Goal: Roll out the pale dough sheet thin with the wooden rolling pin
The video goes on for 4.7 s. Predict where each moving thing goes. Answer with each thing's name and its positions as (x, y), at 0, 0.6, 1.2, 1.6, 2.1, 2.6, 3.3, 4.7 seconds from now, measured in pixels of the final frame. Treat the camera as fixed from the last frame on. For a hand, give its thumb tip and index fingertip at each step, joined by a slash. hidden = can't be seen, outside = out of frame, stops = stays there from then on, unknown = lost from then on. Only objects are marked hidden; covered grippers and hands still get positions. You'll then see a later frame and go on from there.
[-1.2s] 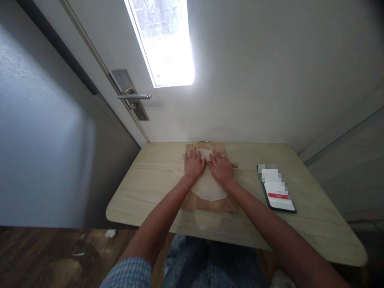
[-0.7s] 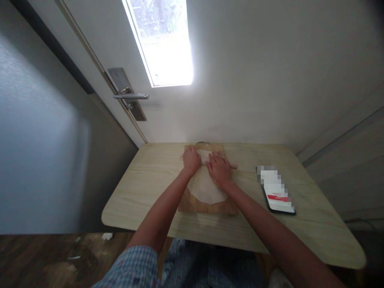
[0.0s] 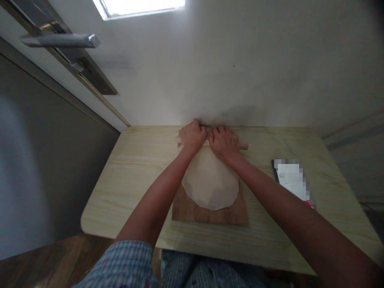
wooden rolling pin: (212, 143) (211, 139) (211, 134) (210, 136) (209, 147) (210, 164) (210, 158) (209, 152)
left hand: (200, 127)/(198, 127) (202, 120)/(199, 123) (205, 118)/(201, 121) (206, 125)/(202, 126) (206, 147)/(198, 136) (198, 163)/(194, 163) (199, 145)/(196, 140) (203, 139)/(200, 137)
right hand: (211, 134)/(213, 134) (213, 129)/(215, 132) (213, 118)/(215, 123) (213, 124)/(213, 128) (211, 147)/(212, 140) (217, 166)/(212, 160) (213, 149)/(213, 139) (210, 143)/(212, 138)

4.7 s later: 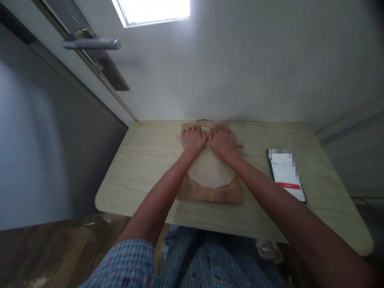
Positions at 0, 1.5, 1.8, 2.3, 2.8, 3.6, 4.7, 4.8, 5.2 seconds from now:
wooden rolling pin: (209, 142) (210, 143) (211, 136) (211, 135) (210, 146) (211, 152) (216, 148) (216, 148) (225, 146)
left hand: (204, 130)/(201, 130) (207, 129)/(204, 127) (208, 116)/(204, 123) (206, 117)/(202, 124) (204, 145)/(201, 140) (183, 168)/(179, 156) (202, 156)/(195, 149) (202, 156)/(195, 148) (197, 164)/(195, 155)
right hand: (210, 133)/(212, 130) (210, 135)/(210, 130) (211, 122)/(212, 126) (212, 123)/(213, 127) (208, 145)/(207, 137) (218, 158)/(218, 152) (222, 156)/(222, 151) (222, 156)/(223, 151) (232, 156)/(233, 150)

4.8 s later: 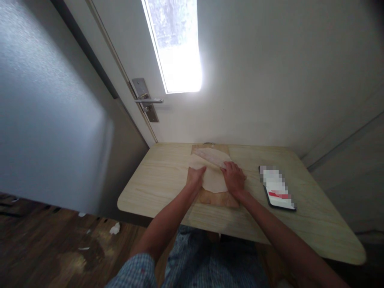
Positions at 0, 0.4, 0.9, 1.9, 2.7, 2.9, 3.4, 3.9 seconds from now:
wooden rolling pin: (218, 162) (224, 161) (208, 166) (207, 169) (206, 167) (207, 169) (208, 167) (206, 161)
left hand: (206, 167)/(202, 162) (202, 172)/(201, 166) (186, 164)/(184, 161) (201, 163)/(201, 158) (197, 158)/(196, 156) (199, 164)/(197, 156) (200, 161)/(198, 151) (199, 150)/(199, 148)
right hand: (223, 169)/(223, 165) (230, 168)/(231, 164) (221, 170)/(220, 167) (209, 160)/(207, 152) (209, 158)/(210, 151) (211, 162)/(211, 154) (210, 159)/(208, 150) (209, 149)/(208, 147)

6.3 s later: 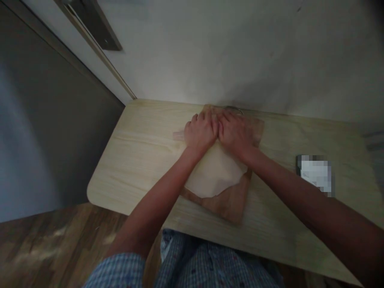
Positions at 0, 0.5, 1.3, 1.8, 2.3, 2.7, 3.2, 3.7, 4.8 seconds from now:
wooden rolling pin: (216, 137) (215, 137) (214, 140) (216, 128) (214, 145) (214, 147) (215, 127) (216, 122) (213, 132)
left hand: (214, 120)/(210, 112) (209, 125)/(205, 122) (206, 130)/(202, 117) (209, 108)/(201, 114) (205, 142)/(199, 130) (206, 146)/(197, 130) (211, 109)/(203, 107) (209, 101)/(201, 107) (210, 125)/(202, 115)
right hand: (219, 124)/(217, 118) (220, 128)/(220, 127) (221, 133)/(219, 123) (220, 113)/(219, 116) (220, 145)/(219, 134) (218, 147)/(219, 135) (219, 113)/(218, 115) (221, 106)/(220, 111) (215, 128)/(216, 120)

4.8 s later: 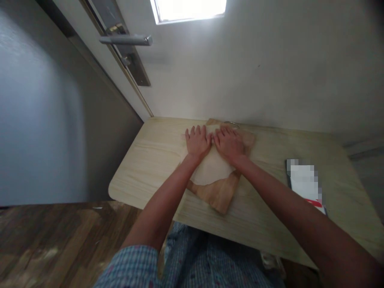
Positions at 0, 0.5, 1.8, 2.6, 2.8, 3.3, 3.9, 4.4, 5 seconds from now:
wooden rolling pin: (214, 140) (217, 131) (210, 155) (212, 142) (211, 148) (211, 156) (212, 140) (212, 147) (212, 148)
left hand: (211, 134)/(205, 127) (215, 115)/(208, 122) (204, 146)/(202, 140) (206, 124)/(204, 124) (206, 132)/(203, 132) (206, 146)/(204, 138) (208, 121)/(206, 122) (206, 137)/(204, 137) (201, 142)/(199, 140)
right hand: (215, 137)/(216, 131) (215, 120)/(216, 125) (215, 149)/(214, 141) (212, 128)/(213, 122) (212, 136)/(212, 132) (212, 151)/(211, 142) (212, 126)/(213, 127) (213, 141)/(213, 138) (220, 143)/(219, 136)

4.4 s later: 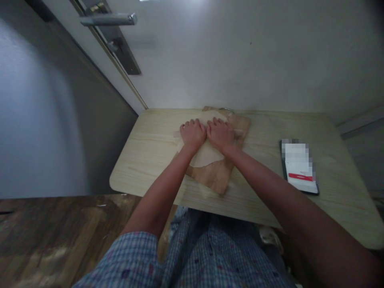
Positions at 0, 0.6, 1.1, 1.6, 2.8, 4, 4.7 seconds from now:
wooden rolling pin: (208, 134) (208, 135) (208, 127) (208, 135) (208, 126) (212, 140) (222, 141)
left hand: (201, 124)/(199, 125) (196, 129)/(194, 128) (194, 111)/(191, 117) (194, 132)/(192, 125) (195, 115)/(193, 117) (211, 171)/(210, 154) (213, 167)/(214, 163)
right hand: (208, 127)/(208, 125) (215, 129)/(214, 122) (214, 112)/(215, 112) (216, 131)/(214, 125) (214, 115)/(215, 119) (222, 146)/(224, 139) (233, 148)/(235, 143)

